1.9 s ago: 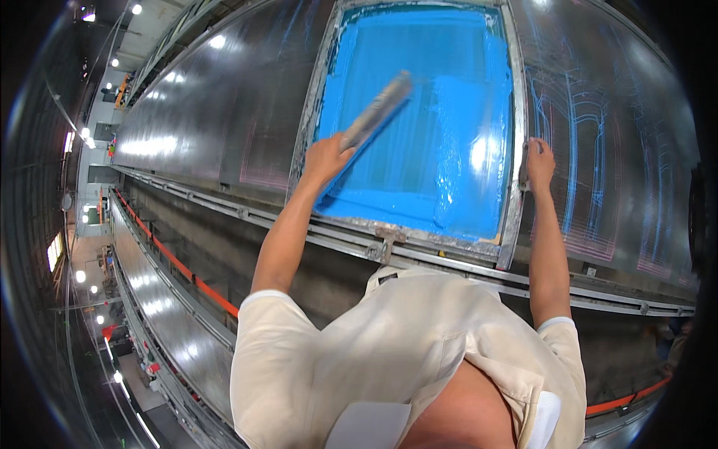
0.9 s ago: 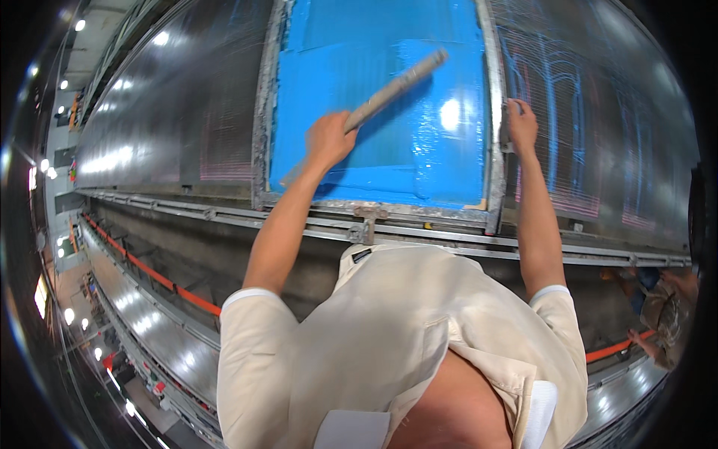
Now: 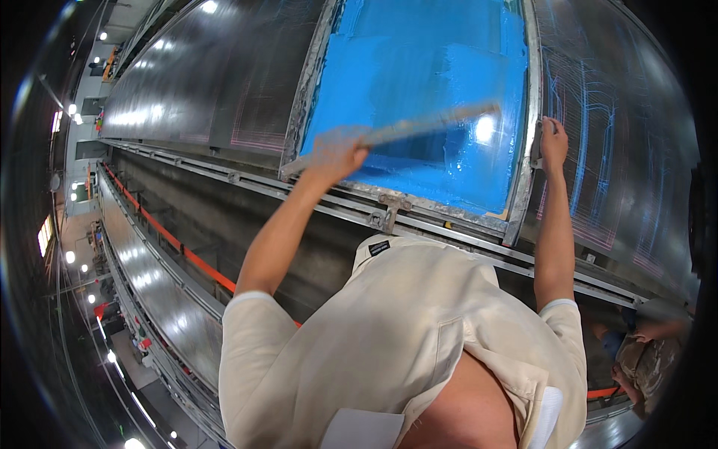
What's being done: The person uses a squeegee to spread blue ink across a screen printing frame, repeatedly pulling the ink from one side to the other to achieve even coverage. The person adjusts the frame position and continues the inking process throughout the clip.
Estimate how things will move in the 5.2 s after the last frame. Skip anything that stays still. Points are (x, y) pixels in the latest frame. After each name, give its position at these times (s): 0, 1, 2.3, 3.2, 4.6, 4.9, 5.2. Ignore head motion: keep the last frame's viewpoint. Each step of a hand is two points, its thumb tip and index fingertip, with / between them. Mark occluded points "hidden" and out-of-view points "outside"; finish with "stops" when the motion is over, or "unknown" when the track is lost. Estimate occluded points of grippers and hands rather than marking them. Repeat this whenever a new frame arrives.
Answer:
long wooden squeegee: (384, 136) (358, 88) (413, 127) (458, 49) (397, 177) (391, 180) (400, 174)
screen printing frame with blue ink: (421, 90) (419, 83) (429, 74) (426, 65) (425, 83) (416, 75) (425, 69)
left hand: (365, 150)/(367, 135) (358, 86)/(346, 87) (388, 124)/(403, 112) (446, 38)/(461, 41) (377, 177)/(394, 162) (378, 187)/(392, 170) (389, 179)/(400, 168)
right hand: (543, 118)/(544, 118) (543, 118)/(544, 118) (540, 126)/(544, 130) (540, 134)/(544, 137) (548, 125)/(549, 128) (548, 124)/(550, 124) (557, 123)/(557, 124)

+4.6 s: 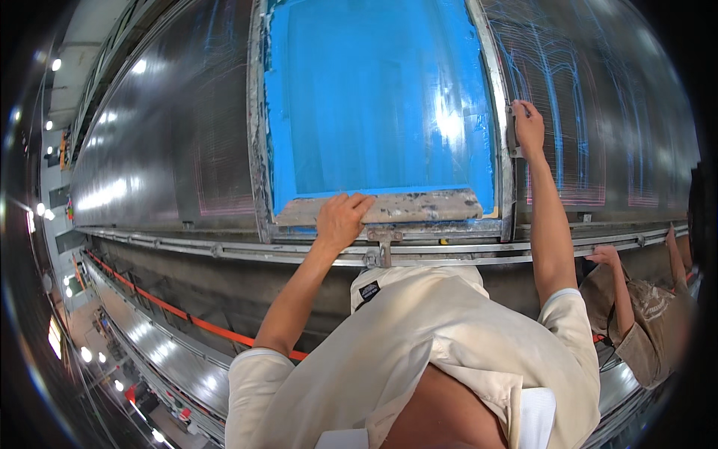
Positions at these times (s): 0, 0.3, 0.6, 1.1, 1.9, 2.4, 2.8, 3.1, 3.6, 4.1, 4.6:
long wooden squeegee: (378, 209) (373, 213) (380, 203) (371, 212) (338, 211) (341, 231) (336, 176) (322, 29) (314, 5) (339, 212) (341, 211)
screen printing frame with blue ink: (376, 95) (364, 88) (371, 79) (375, 91) (349, 88) (342, 98) (335, 88) (339, 85) (341, 90) (338, 106) (345, 91)
left hand: (358, 214)/(371, 195) (362, 223)/(371, 203) (371, 212)/(378, 198) (361, 222)/(369, 204) (316, 225)/(325, 207) (322, 248)/(331, 228) (319, 185)/(329, 166) (313, 40)/(317, 29) (314, 13)/(314, 3) (324, 215)/(334, 198) (338, 215)/(340, 211)
right hand: (514, 103)/(515, 103) (514, 101)/(515, 98) (522, 97)/(522, 97) (532, 100)/(531, 99) (471, 108)/(471, 105) (467, 102)/(468, 100) (474, 109)/(475, 110) (475, 116)/(480, 119) (478, 121)/(482, 125) (479, 102)/(477, 106) (488, 96)/(489, 99)

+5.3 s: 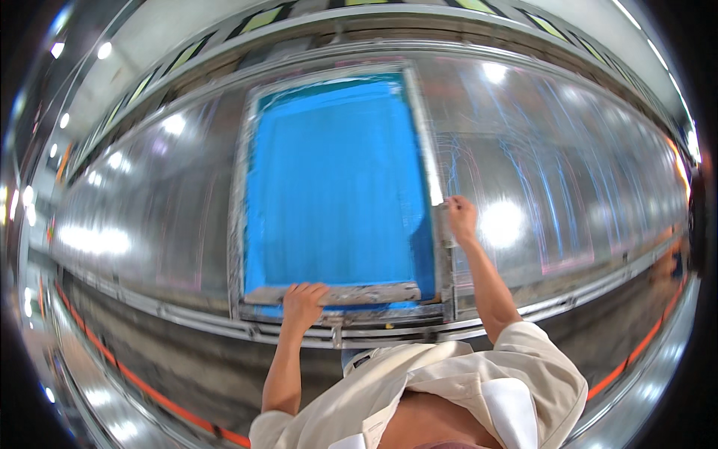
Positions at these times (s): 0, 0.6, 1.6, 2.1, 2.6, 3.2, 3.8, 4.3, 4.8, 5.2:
long wooden squeegee: (333, 295) (336, 322) (336, 134) (333, 127) (334, 304) (331, 305) (284, 293) (281, 316) (292, 227) (301, 133)
screen printing frame with blue ink: (337, 189) (340, 202) (345, 200) (341, 206) (340, 215) (343, 212) (302, 201) (302, 214) (303, 209) (302, 201)
left hand: (318, 305)/(325, 290) (315, 331)/(325, 312) (327, 138)/(331, 131) (330, 134)/(330, 126) (320, 302)/(330, 291) (326, 306)/(331, 298) (266, 298)/(273, 286) (259, 321)/(270, 308) (273, 230)/(283, 216) (296, 136)/(297, 128)
right hand: (448, 200)/(449, 200) (451, 207)/(450, 206) (455, 220)/(457, 224) (455, 218)/(459, 222) (453, 209)/(450, 211) (474, 193)/(475, 195) (393, 211)/(395, 208) (392, 214)/(392, 213) (395, 222)/(399, 221) (399, 229)/(402, 232)

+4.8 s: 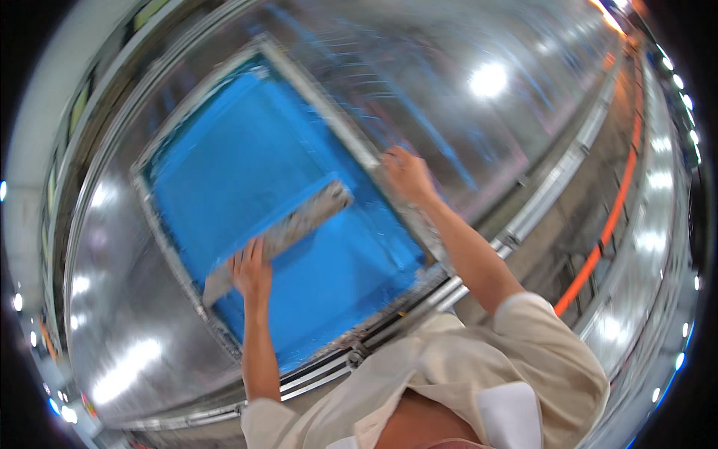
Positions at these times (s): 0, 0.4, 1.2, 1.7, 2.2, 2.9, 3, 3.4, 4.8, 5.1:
long wooden squeegee: (277, 239) (209, 131) (306, 277) (342, 321) (334, 332) (242, 366) (241, 366) (247, 375) (134, 218) (177, 285)
screen printing frame with blue ink: (275, 213) (266, 203) (277, 214) (274, 210) (279, 229) (192, 296) (191, 296) (194, 299) (200, 290) (205, 297)
left hand: (260, 259)/(259, 237) (205, 139)/(200, 129) (287, 294)/(291, 276) (331, 342)/(329, 323) (312, 356)/(311, 341) (234, 380)/(230, 371) (233, 380)/(229, 371) (234, 389)/(231, 379) (140, 222)/(134, 211) (178, 292)/(174, 283)
right hand: (388, 158)/(388, 154) (398, 163)/(401, 163) (385, 156)/(384, 155) (380, 153)/(379, 151) (371, 161)/(366, 158) (248, 258)/(249, 252) (247, 261)/(247, 255) (249, 262)/(249, 256) (265, 260)/(276, 255) (261, 250)/(273, 243)

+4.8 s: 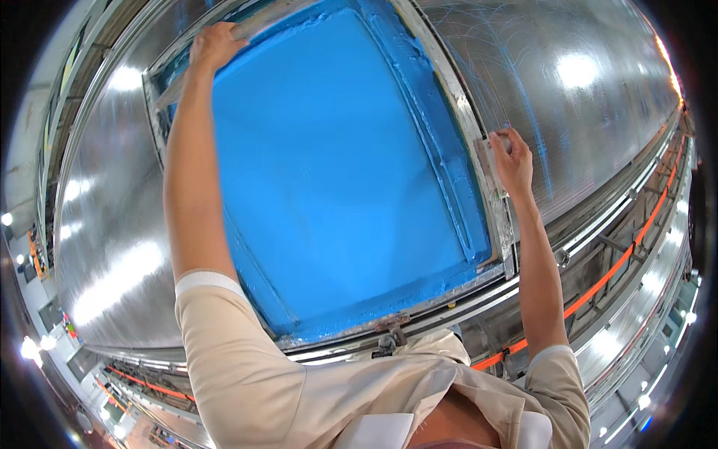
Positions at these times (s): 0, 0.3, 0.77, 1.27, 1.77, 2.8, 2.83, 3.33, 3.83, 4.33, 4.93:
long wooden squeegee: (233, 38) (295, 144) (371, 306) (372, 320) (240, 338) (144, 163) (144, 154) (149, 132) (250, 339) (245, 350) (239, 360)
screen printing frame with blue ink: (325, 163) (327, 178) (311, 160) (315, 150) (183, 243) (182, 227) (182, 225) (193, 241) (202, 252) (214, 243) (231, 223)
left hand: (244, 44)/(236, 29) (294, 157)/(289, 142) (370, 311)/(372, 295) (365, 321)/(364, 312) (229, 346)/(229, 337) (142, 174)/(141, 163) (139, 166)/(137, 155) (141, 150)/(135, 138) (236, 348)/(237, 336) (231, 359)/(227, 348) (234, 364)/(221, 349)
right hand: (491, 135)/(495, 136) (486, 123)/(488, 123) (480, 110)/(478, 105) (516, 92)/(509, 88) (288, 203)/(291, 193) (293, 220)/(303, 215) (291, 220)/(302, 215) (289, 227)/(301, 219) (289, 210)/(300, 198) (268, 245)/(279, 225) (264, 247)/(276, 226)

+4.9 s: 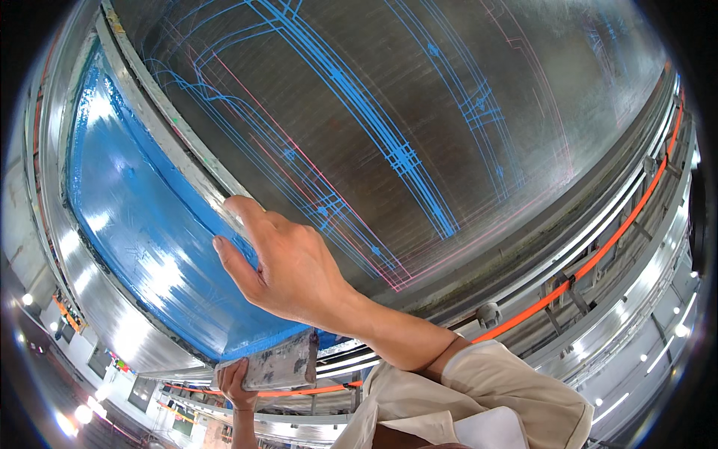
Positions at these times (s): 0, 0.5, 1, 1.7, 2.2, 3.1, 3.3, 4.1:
long wooden squeegee: (267, 368) (273, 368) (266, 349) (226, 352) (202, 372) (120, 297) (83, 251) (139, 315)
screen printing frame with blue ink: (168, 230) (145, 229) (148, 258) (145, 247) (143, 289) (136, 284) (134, 281) (149, 292)
left hand: (262, 375)/(244, 361) (262, 372)/(248, 362) (260, 356)/(253, 347) (227, 353)/(224, 352) (204, 372)/(194, 370) (123, 301)/(116, 297) (85, 256)/(82, 254) (142, 318)/(136, 314)
right hand: (228, 249)/(240, 208) (227, 246)/(241, 208) (259, 176)/(260, 169) (165, 201)/(176, 177) (157, 260)/(161, 246) (159, 289)/(167, 276) (165, 296)/(173, 288) (159, 284)/(170, 276)

